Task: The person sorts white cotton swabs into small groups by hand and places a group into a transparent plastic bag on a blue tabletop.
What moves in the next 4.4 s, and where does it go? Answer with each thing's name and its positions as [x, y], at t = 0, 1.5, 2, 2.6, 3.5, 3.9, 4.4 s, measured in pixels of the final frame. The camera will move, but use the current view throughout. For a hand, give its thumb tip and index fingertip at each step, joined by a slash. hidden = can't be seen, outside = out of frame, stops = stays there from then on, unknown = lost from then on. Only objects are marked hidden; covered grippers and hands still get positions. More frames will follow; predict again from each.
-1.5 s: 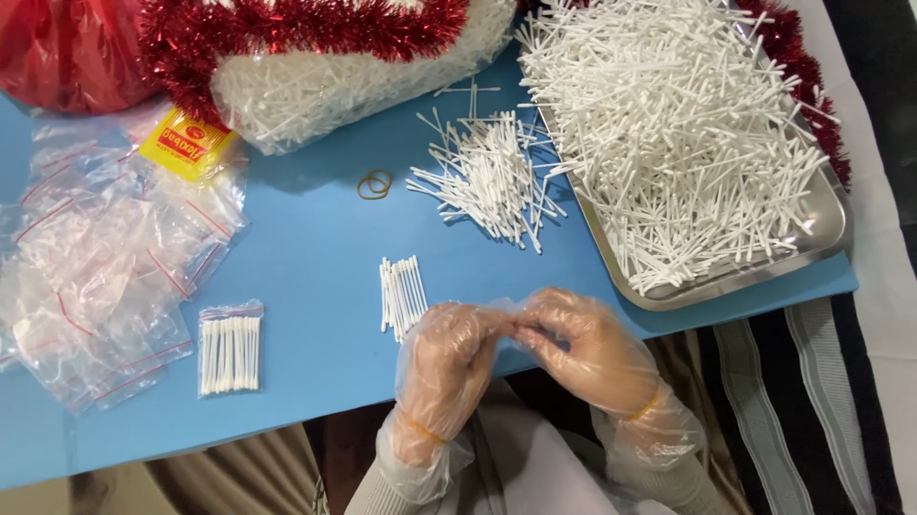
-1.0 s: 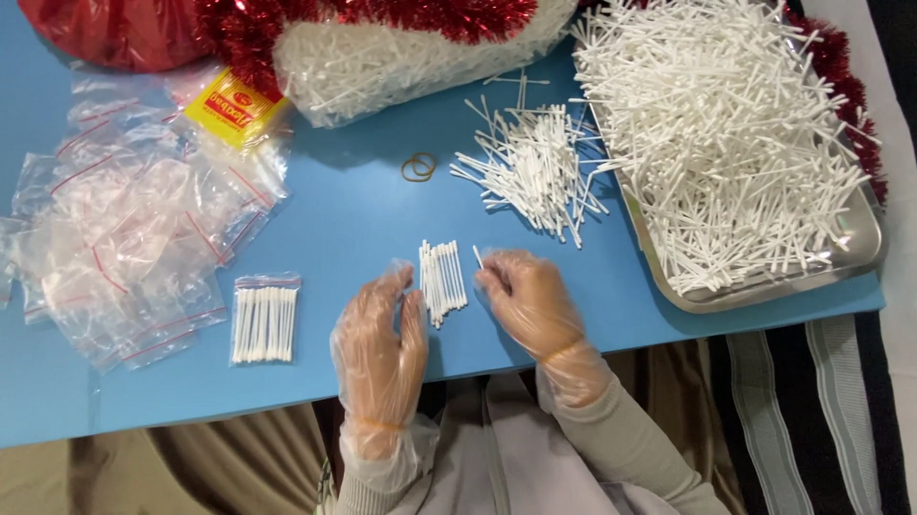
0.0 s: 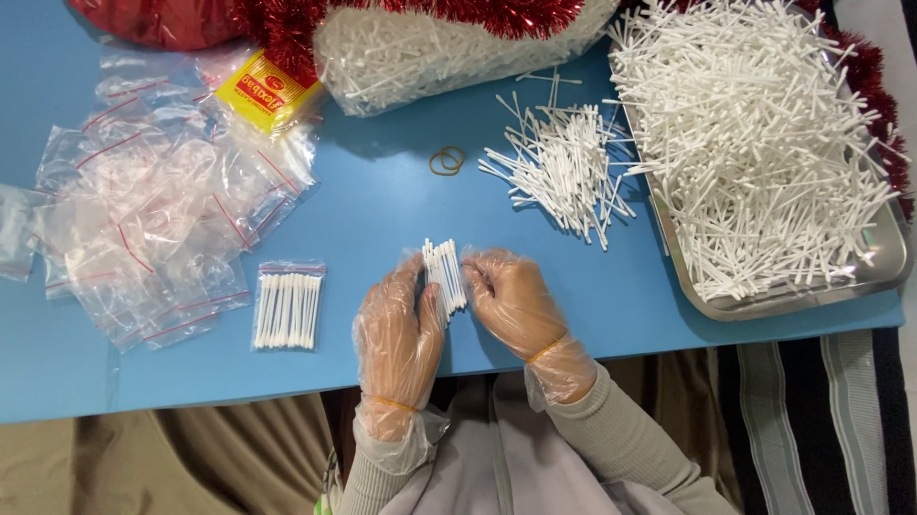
white cotton swab: hidden [608, 249] [608, 279] [466, 251] hidden hidden hidden
left hand: [431, 284]/[419, 258] [590, 259]/[598, 201] [589, 298]/[594, 339] [418, 281]/[410, 268] [382, 305]/[384, 286] [208, 339]/[193, 322] [187, 316]/[162, 297]
right hand: [465, 267]/[456, 269] [622, 266]/[621, 264] [592, 287]/[594, 294] [464, 261]/[464, 263] [419, 274]/[421, 282] [272, 314]/[269, 312] [244, 315]/[238, 277]

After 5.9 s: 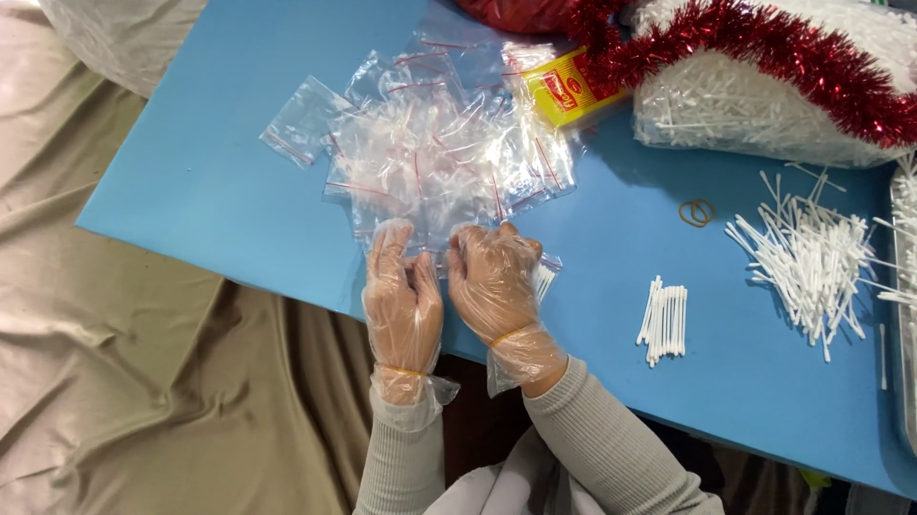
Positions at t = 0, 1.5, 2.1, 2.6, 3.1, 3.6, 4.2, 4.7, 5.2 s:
small clear zip bag with red seal: [437, 243] [727, 304] [793, 346] [845, 335] [822, 338] [827, 338] [806, 336] [747, 329] [802, 357]
left hand: [423, 254]/[408, 228] [708, 338]/[649, 283] [746, 373]/[735, 386] [787, 393]/[790, 357] [787, 399]/[786, 367] [780, 388]/[787, 363] [753, 366]/[754, 368] [760, 367]/[761, 384] [815, 393]/[799, 409]
right hand: [450, 255]/[456, 254] [760, 386]/[744, 368] [811, 363]/[802, 378] [818, 380]/[805, 381] [807, 379]/[794, 389] [803, 380]/[797, 374] [801, 369]/[807, 383] [771, 376]/[779, 351] [773, 396]/[780, 368]

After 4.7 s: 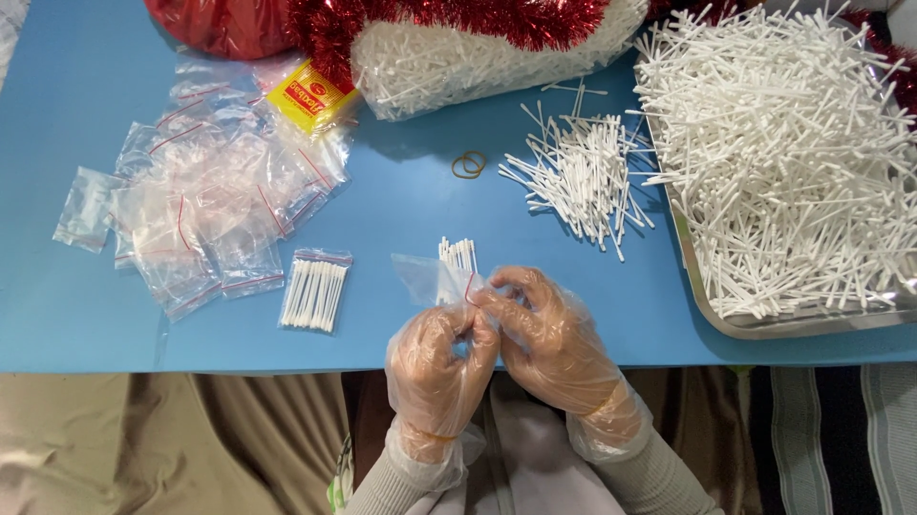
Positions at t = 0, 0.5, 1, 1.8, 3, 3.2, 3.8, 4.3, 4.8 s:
small clear zip bag with red seal: [437, 282] [481, 292] [480, 312] [469, 320] [430, 332] [399, 323] [400, 309] [414, 309] [456, 314]
white cotton swab: hidden hidden hidden hidden hidden hidden hidden [496, 250] [507, 306]
left hand: [471, 311]/[468, 328] [492, 323]/[490, 341] [430, 297]/[437, 302] [424, 291]/[429, 280] [462, 316]/[446, 305] [446, 311]/[407, 305] [445, 294]/[402, 281] [465, 299]/[420, 278] [502, 311]/[467, 289]
right hand: [494, 314]/[476, 291] [488, 334]/[491, 306] [499, 353]/[507, 329] [498, 353]/[511, 342] [453, 356]/[444, 350] [508, 265]/[503, 257] [485, 257]/[496, 270] [499, 268]/[493, 240] [511, 305]/[525, 286]

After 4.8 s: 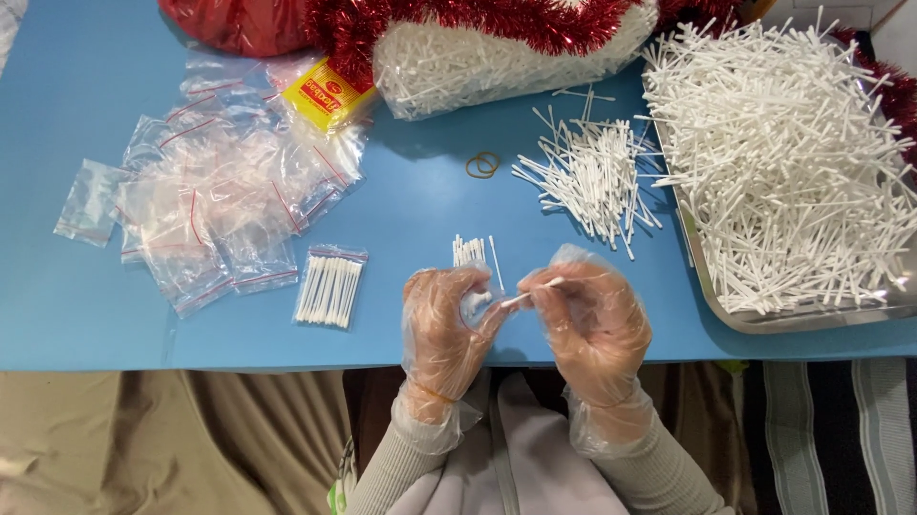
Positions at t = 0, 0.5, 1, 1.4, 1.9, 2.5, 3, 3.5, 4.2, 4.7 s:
small clear zip bag with red seal: [474, 303] [430, 312] [425, 313] [449, 313] [483, 323] [424, 317] [428, 315] [448, 311] [442, 307] [411, 308]
white cotton swab: [497, 265] [497, 265] [500, 254] [534, 274] [512, 320] hidden hidden hidden hidden hidden
left hand: [519, 300]/[486, 278] [475, 301]/[439, 283] [468, 306]/[428, 290] [494, 310]/[457, 290] [519, 318]/[496, 299] [468, 307]/[429, 291] [471, 305]/[435, 291] [492, 303]/[453, 285] [488, 298]/[449, 277] [451, 296]/[411, 280]
right hand: [534, 291]/[549, 272] [516, 267]/[506, 260] [506, 254]/[511, 263] [530, 264]/[528, 240] [507, 318]/[518, 310] [486, 262]/[490, 260] [484, 250]/[494, 265] [517, 258]/[510, 233] [521, 266]/[514, 261] [480, 259]/[493, 274]

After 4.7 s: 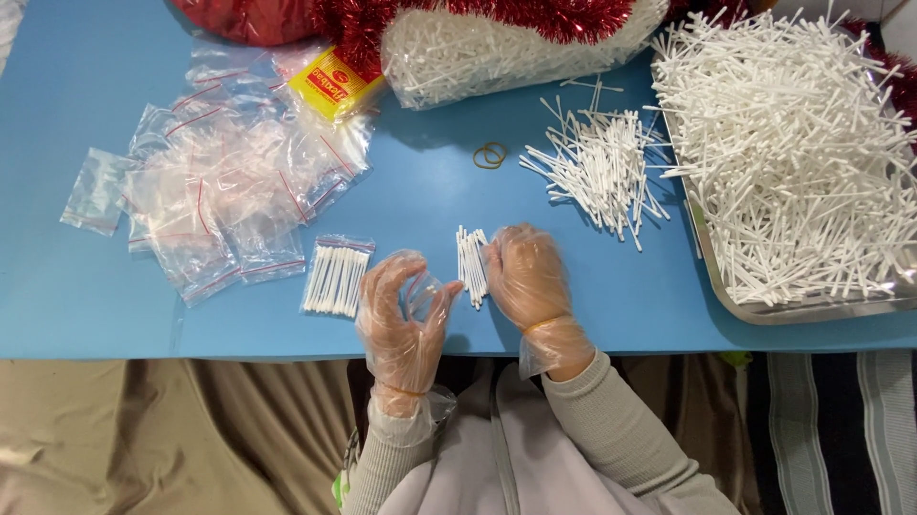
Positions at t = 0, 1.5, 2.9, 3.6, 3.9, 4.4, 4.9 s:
small clear zip bag with red seal: [421, 295] [425, 292] [493, 297] [424, 296] [430, 299] [485, 297] [453, 298]
white cotton swab: hidden hidden hidden [484, 240] [498, 235] [551, 283] hidden
left hand: [461, 283]/[422, 267] [468, 279]/[432, 261] [534, 290]/[508, 270] [465, 280]/[428, 269] [469, 285]/[435, 272] [523, 287]/[495, 271] [494, 287]/[462, 269]
right hand: [488, 249]/[500, 263] [507, 245]/[507, 244] [525, 283]/[529, 284] [493, 245]/[499, 255] [509, 240]/[508, 248] [573, 265]/[576, 252] [532, 251]/[522, 245]

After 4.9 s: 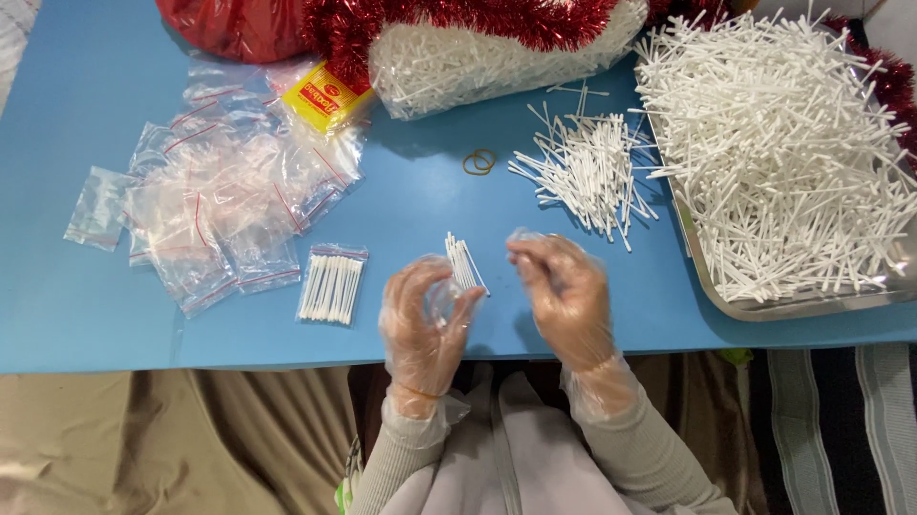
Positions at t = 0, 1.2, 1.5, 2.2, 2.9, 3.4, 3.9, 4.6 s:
small clear zip bag with red seal: [441, 302] [413, 299] [439, 301] [422, 305] [413, 303] [459, 303] [408, 312] [428, 310]
white cotton swab: hidden hidden hidden hidden [483, 238] [499, 294] hidden hidden
white cotton swab: hidden hidden hidden hidden hidden [479, 253] [479, 253] [502, 227]
left hand: [482, 289]/[450, 273] [452, 282]/[417, 270] [479, 290]/[444, 273] [463, 289]/[431, 281] [455, 285]/[420, 282] [502, 291]/[468, 280] [446, 295]/[413, 282] [468, 295]/[432, 285]
right hand: [517, 253]/[507, 248] [484, 255]/[487, 254] [516, 257]/[520, 227] [492, 248]/[484, 239] [491, 251]/[487, 248] [502, 289]/[512, 280] [490, 245]/[487, 244] [498, 235]/[494, 220]

